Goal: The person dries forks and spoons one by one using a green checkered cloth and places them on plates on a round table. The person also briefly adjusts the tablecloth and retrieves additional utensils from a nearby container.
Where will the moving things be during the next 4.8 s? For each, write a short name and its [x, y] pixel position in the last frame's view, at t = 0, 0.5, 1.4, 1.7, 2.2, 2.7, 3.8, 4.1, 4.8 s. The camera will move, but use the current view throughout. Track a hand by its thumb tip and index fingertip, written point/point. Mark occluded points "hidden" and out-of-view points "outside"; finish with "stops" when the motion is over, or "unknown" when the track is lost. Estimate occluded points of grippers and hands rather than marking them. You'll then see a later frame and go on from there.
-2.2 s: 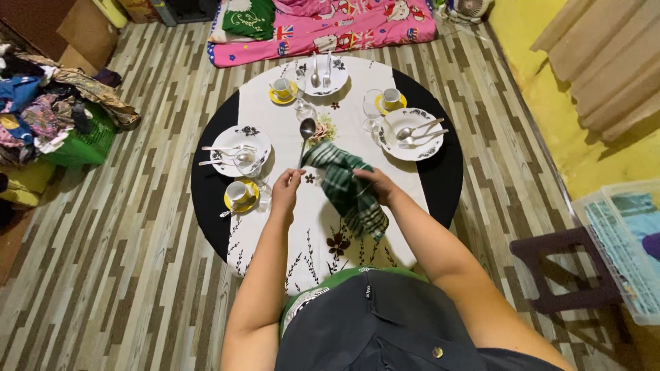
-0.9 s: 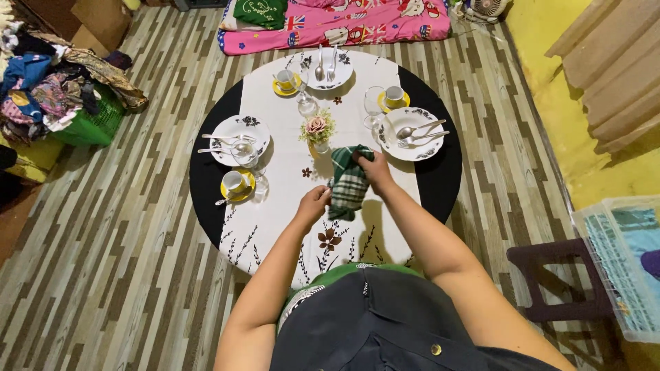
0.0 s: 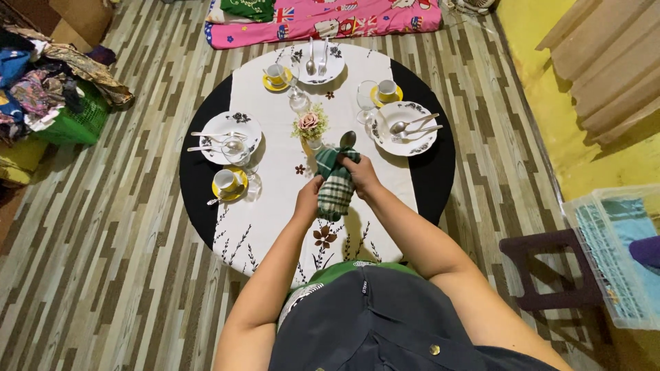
green checkered cloth: [334, 182] [344, 177] [340, 212] [339, 212] [339, 200] [344, 194] [343, 188] [350, 178] [342, 213]
metal spoon: [342, 150] [330, 159] [309, 174] [307, 167] [296, 156] hidden hidden hidden hidden
left hand: [327, 187]/[330, 179] [330, 187]/[333, 186] [301, 163]/[306, 163] [312, 164]/[314, 164] [294, 163]/[302, 167] [324, 188]/[327, 190] [328, 188]/[333, 195] [331, 190]/[336, 197] [320, 186]/[319, 178]
right hand: [337, 155]/[341, 157] [346, 153]/[350, 152] [323, 200]/[322, 194] [328, 198]/[325, 188] [334, 185]/[332, 176] [350, 170]/[346, 162] [350, 163]/[350, 162] [357, 152]/[359, 151] [332, 198]/[334, 192]

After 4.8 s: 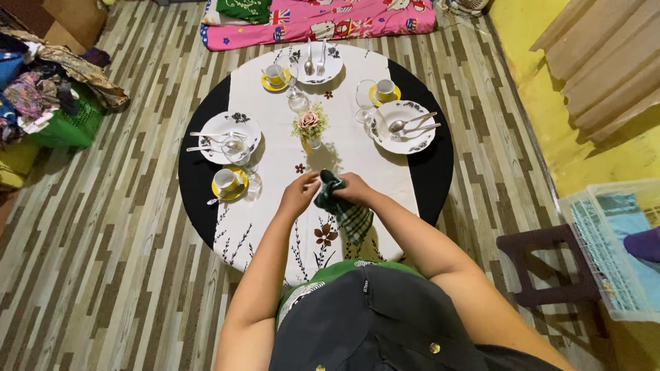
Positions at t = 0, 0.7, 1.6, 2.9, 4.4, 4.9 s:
green checkered cloth: [344, 208] [337, 215] [350, 224] [350, 224] [345, 205] [334, 226]
metal spoon: hidden [306, 184] [325, 186] [367, 204] [322, 216] hidden
left hand: [320, 182]/[319, 174] [288, 169]/[291, 167] [302, 179]/[301, 173] [377, 204]/[373, 201] [316, 228]/[323, 231] [322, 231]/[328, 229]
right hand: [332, 194]/[333, 188] [325, 204]/[322, 197] [352, 205]/[356, 180] [392, 208]/[393, 205] [356, 194]/[351, 192] [339, 212]/[342, 188]

